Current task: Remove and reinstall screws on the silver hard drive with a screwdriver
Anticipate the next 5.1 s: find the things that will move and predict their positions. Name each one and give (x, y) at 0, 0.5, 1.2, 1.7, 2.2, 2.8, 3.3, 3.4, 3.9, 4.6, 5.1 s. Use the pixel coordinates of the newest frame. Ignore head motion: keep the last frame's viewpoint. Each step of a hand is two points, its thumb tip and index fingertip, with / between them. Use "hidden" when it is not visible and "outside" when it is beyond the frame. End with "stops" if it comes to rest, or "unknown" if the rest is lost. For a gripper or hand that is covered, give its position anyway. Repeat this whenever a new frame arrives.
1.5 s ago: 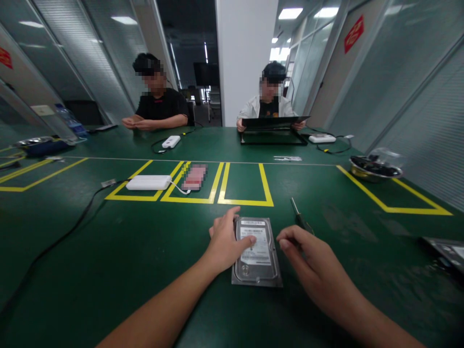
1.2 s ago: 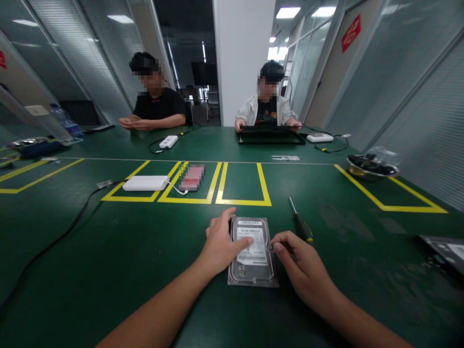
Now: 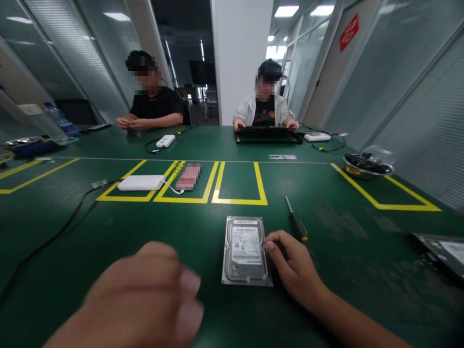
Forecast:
right hand: (270, 241)/(266, 249) (269, 242)/(266, 248) (270, 249)/(268, 257) (275, 254)/(276, 263) (277, 258)/(278, 266) (277, 258)/(276, 266) (275, 256)/(275, 265) (275, 256)/(275, 265) (275, 256)/(274, 264) (276, 244)/(275, 253) (274, 248)/(271, 255)

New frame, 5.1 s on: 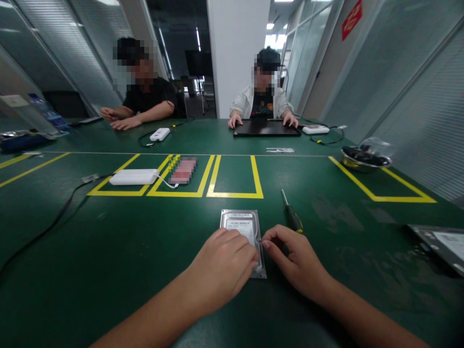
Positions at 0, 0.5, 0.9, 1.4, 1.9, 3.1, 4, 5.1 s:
black and yellow screwdriver: (292, 215) (292, 215) (292, 215) (292, 215) (292, 215) (292, 215) (295, 212) (301, 204)
left hand: (256, 260)/(252, 263) (261, 276)/(257, 275) (261, 276)/(258, 276) (265, 275)/(263, 275) (268, 276)/(264, 278) (265, 277)/(261, 277) (260, 279)/(262, 280) (262, 280)/(266, 276)
right hand: (267, 241)/(264, 247) (267, 243)/(264, 249) (268, 245)/(265, 249) (268, 246)/(265, 251) (268, 248)/(264, 251) (288, 225)/(289, 215) (298, 219)/(298, 213) (310, 206)/(310, 198)

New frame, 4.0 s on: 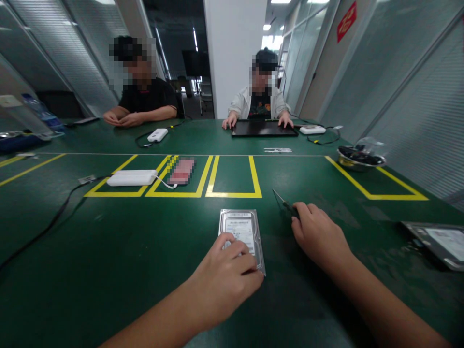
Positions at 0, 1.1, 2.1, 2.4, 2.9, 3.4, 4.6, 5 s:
black and yellow screwdriver: (292, 210) (298, 202) (304, 239) (303, 240) (303, 242) hidden (303, 236) (295, 237)
left hand: (259, 276)/(261, 277) (261, 277)/(265, 273) (261, 281)/(264, 278) (262, 280)/(264, 278) (261, 280)/(263, 277) (261, 280)/(262, 277) (275, 297)/(265, 300) (268, 286)/(262, 290)
right hand: (295, 218)/(296, 212) (307, 205)/(307, 197) (309, 223)/(309, 210) (306, 225)/(306, 212) (306, 227)/(306, 214) (308, 253)/(310, 230) (306, 237)/(317, 217) (297, 238)/(302, 224)

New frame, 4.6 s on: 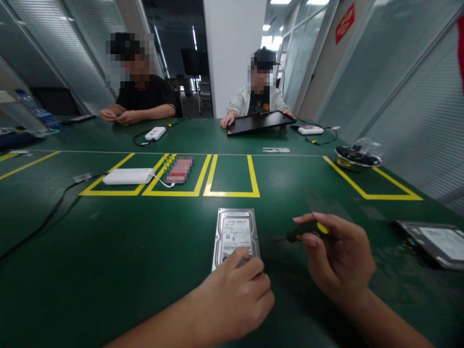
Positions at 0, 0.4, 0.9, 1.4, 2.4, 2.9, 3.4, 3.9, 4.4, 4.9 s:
black and yellow screwdriver: (299, 234) (292, 234) (291, 208) (285, 215) stops
left hand: (272, 295)/(262, 298) (265, 285)/(259, 289) (267, 290)/(263, 295) (264, 294)/(260, 297) (261, 293)/(257, 297) (273, 303)/(267, 305) (267, 301)/(270, 302) (265, 295)/(271, 296) (259, 283)/(267, 283) (254, 277)/(261, 277)
right hand: (303, 236)/(314, 216) (294, 237)/(300, 223) (291, 210)/(298, 206) (295, 230)/(294, 225) (317, 273)/(305, 276) (279, 322)/(267, 280) (269, 300)/(262, 262) (267, 296)/(263, 266) (266, 284)/(269, 257) (264, 279)/(272, 258)

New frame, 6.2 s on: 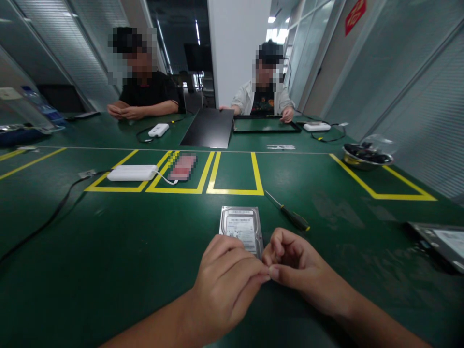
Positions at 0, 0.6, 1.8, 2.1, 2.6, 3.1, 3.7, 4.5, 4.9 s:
black and yellow screwdriver: (291, 215) (291, 215) (291, 215) (293, 215) (310, 204) (322, 210) hidden hidden hidden
left hand: (262, 271)/(270, 275) (268, 272)/(267, 275) (265, 272)/(263, 276) stops
right hand: (270, 275)/(280, 257) (279, 238)/(286, 238) (290, 222)/(293, 211) (297, 223)/(297, 219) (325, 197)/(318, 192) (329, 203)/(324, 187) (305, 245)/(316, 213) (301, 253)/(308, 218) (308, 274)/(304, 237)

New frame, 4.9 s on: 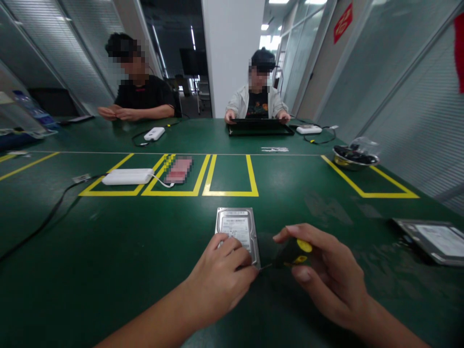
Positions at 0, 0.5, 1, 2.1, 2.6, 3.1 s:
black and yellow screwdriver: (288, 255) (279, 256) stops
right hand: (294, 265)/(289, 231) (291, 260)/(275, 236) (276, 258)/(278, 241) (285, 255)/(274, 233) (280, 264)/(275, 238) (290, 260)/(276, 232)

